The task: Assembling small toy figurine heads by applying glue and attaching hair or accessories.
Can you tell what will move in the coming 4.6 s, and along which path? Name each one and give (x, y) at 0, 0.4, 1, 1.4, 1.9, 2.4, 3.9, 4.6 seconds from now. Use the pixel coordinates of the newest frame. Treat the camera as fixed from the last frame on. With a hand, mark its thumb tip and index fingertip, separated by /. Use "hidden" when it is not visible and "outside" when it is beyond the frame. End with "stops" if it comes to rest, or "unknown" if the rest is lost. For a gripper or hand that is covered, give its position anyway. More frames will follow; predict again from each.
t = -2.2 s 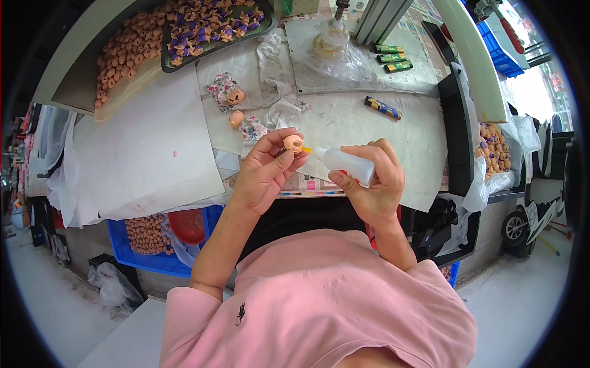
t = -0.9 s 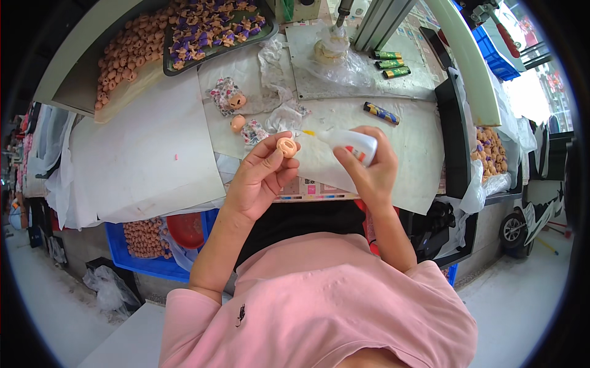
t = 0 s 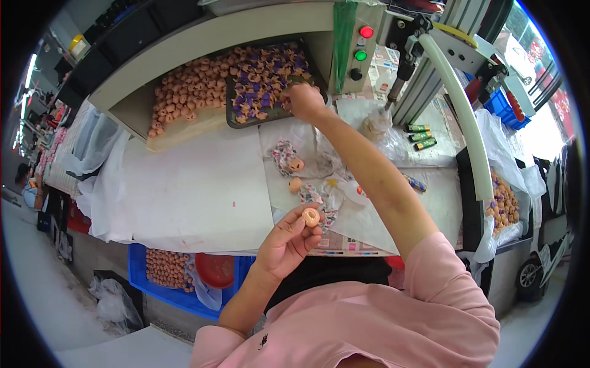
peach figurine head: (311, 217) (306, 207) (336, 204) (345, 211) (344, 206) (354, 197) (383, 121) (375, 122)
purple and peach figurine body: hidden (289, 101) (349, 199) (357, 205) (355, 197) (357, 185) (377, 115) hidden
left hand: (299, 219)/(314, 204) (295, 210)/(308, 195) (333, 208)/(336, 193) (344, 215)/(345, 201) (342, 206)/(344, 197) (345, 197)/(349, 189) (384, 125)/(378, 115) (374, 131)/(371, 118)
right hand: (291, 105)/(286, 101) (300, 104)/(296, 100) (350, 206)/(348, 193) (358, 213)/(356, 201) (357, 204)/(353, 192) outside (489, 163)/(490, 156) unknown

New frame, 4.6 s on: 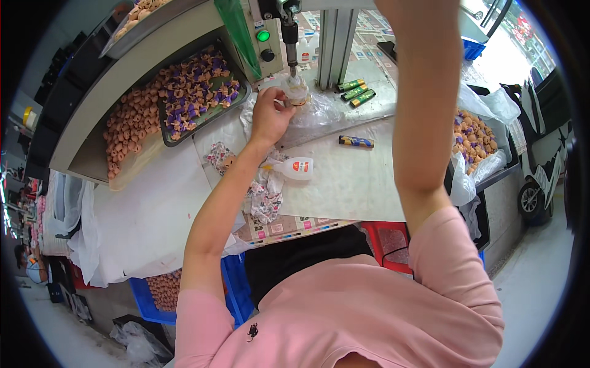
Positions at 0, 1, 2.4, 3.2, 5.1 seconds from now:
white glue bottle with yellow nozzle: (295, 168) (302, 169) (326, 187) (330, 191) (282, 163)
peach figurine head: hidden (229, 166) (278, 187) (279, 187) (223, 206)
peach figurine head: (230, 161) hidden hidden hidden (232, 219)
left hand: (294, 110)/(287, 98) (233, 173)/(226, 161) (271, 193)/(276, 177) (274, 194)/(277, 176) (208, 209)/(221, 193)

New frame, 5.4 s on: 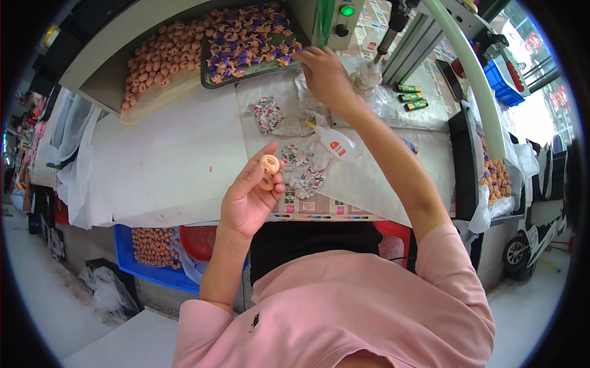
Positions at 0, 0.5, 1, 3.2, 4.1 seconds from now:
peach figurine head: hidden hidden hidden (393, 86) (520, 158)
peach figurine head: (269, 165) (269, 189) (292, 211) (337, 168) (362, 89)
peach figurine head: (266, 182) hidden hidden (316, 189) hidden
purple and peach figurine body: hidden hidden hidden (402, 88) (522, 168)
purple and peach figurine body: hidden (282, 54) (271, 64) (340, 156) (355, 78)
left hand: (258, 165)/(273, 146) (261, 184)/(271, 163) (293, 215)/(298, 194) (330, 162)/(344, 147) (366, 90)/(364, 89)
right hand: (301, 66)/(296, 57) (288, 60)/(281, 54) (278, 68)/(274, 62) unknown

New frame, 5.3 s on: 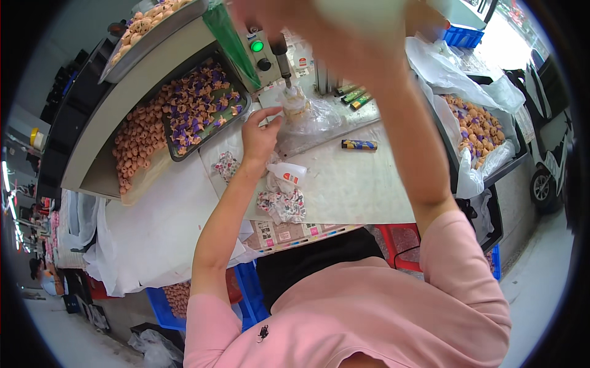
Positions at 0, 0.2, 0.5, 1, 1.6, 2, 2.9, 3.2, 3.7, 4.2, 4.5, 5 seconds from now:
white glue bottle with yellow nozzle: (289, 173) (289, 173) (289, 173) (314, 180) (315, 208) (310, 209) (316, 212) (313, 216) (317, 212) (315, 207) (297, 191) (277, 185)
peach figurine head: hidden (248, 152) (240, 189) (248, 215) (264, 212) (265, 211) (268, 212) (269, 212) (270, 211) (267, 212) (261, 220) (236, 226)
long white press lever: (369, 23) (352, 94) (377, 59) stops
left hand: (283, 120)/(279, 111) (252, 138)/(257, 131) (237, 187)/(240, 173) (242, 220)/(249, 199) (254, 214)/(266, 198) (255, 214)/(266, 197) (263, 218)/(267, 199) (264, 219)/(267, 199) (266, 219)/(268, 198) (260, 217)/(265, 198) (246, 220)/(264, 207) (221, 227)/(236, 212)
right hand: outside (281, 88)/(280, 51) (285, 182)/(282, 159) (295, 200)/(301, 182) (292, 226)/(299, 202) (290, 225)/(296, 202) (296, 226)/(305, 204) (297, 229)/(303, 209) (300, 224)/(308, 204) (300, 218)/(308, 199) (291, 200)/(298, 186) (227, 149)/(222, 140)

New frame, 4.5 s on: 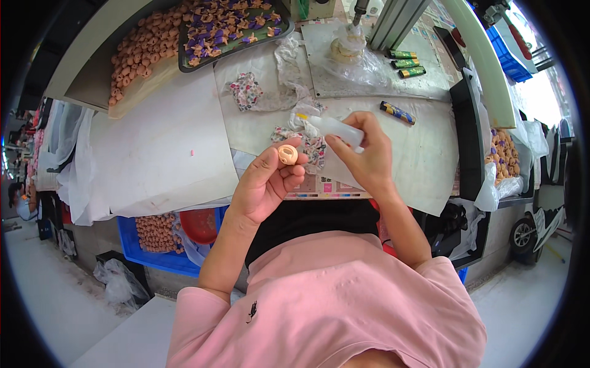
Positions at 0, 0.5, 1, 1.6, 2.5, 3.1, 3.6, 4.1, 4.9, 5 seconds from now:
white glue bottle with yellow nozzle: (338, 131) (323, 116) stops
peach figurine head: hidden hidden hidden hidden hidden hidden hidden (369, 38) (443, 78) (456, 84)
peach figurine head: (288, 155) (254, 155) (245, 159) (234, 164) (273, 159) (291, 153) (291, 142) (293, 125) (310, 72) (315, 68)
purple and peach figurine body: hidden hidden hidden hidden hidden hidden hidden (381, 39) (455, 79) (466, 86)
purple and peach figurine body: hidden hidden hidden (234, 29) (288, 149) (302, 143) (302, 129) (293, 108) (302, 58) (307, 54)
left hand: (269, 149)/(295, 139) (232, 152)/(257, 136) unknown
right hand: (333, 139)/(346, 125) (268, 52)/(264, 40) (238, 26)/(233, 27) (238, 39)/(235, 32) (291, 158)/(281, 139) (307, 150)/(296, 133) (307, 138)/(297, 121) unknown

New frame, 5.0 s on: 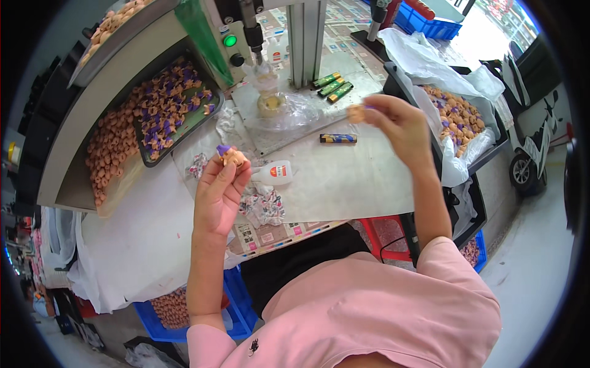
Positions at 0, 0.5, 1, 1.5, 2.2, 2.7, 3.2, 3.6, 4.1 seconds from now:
peach figurine head: (234, 158) (276, 102) (276, 100) hidden hidden hidden hidden hidden hidden
purple and peach figurine body: (224, 150) (268, 101) (273, 95) hidden hidden hidden hidden hidden hidden
long white press lever: hidden hidden hidden (332, 21) (345, 40) stops
handful of peach figurine heads: hidden hidden hidden hidden hidden hidden hidden (81, 158) (137, 196)
left hand: (230, 164)/(234, 150) (282, 104)/(277, 101) (281, 106)/(271, 99) (246, 121)/(239, 105) (98, 145)/(86, 141) (100, 136)/(93, 131) (94, 136)/(89, 135) (85, 147)/(86, 146) (124, 187)/(125, 179)
right hand: (371, 112)/(369, 100) (457, 105)/(461, 100) outside (218, 33)/(207, 26) (288, 159)/(277, 142) (263, 178)/(252, 164) (265, 187)/(256, 181) (277, 199)/(267, 193) (262, 192)/(257, 173)

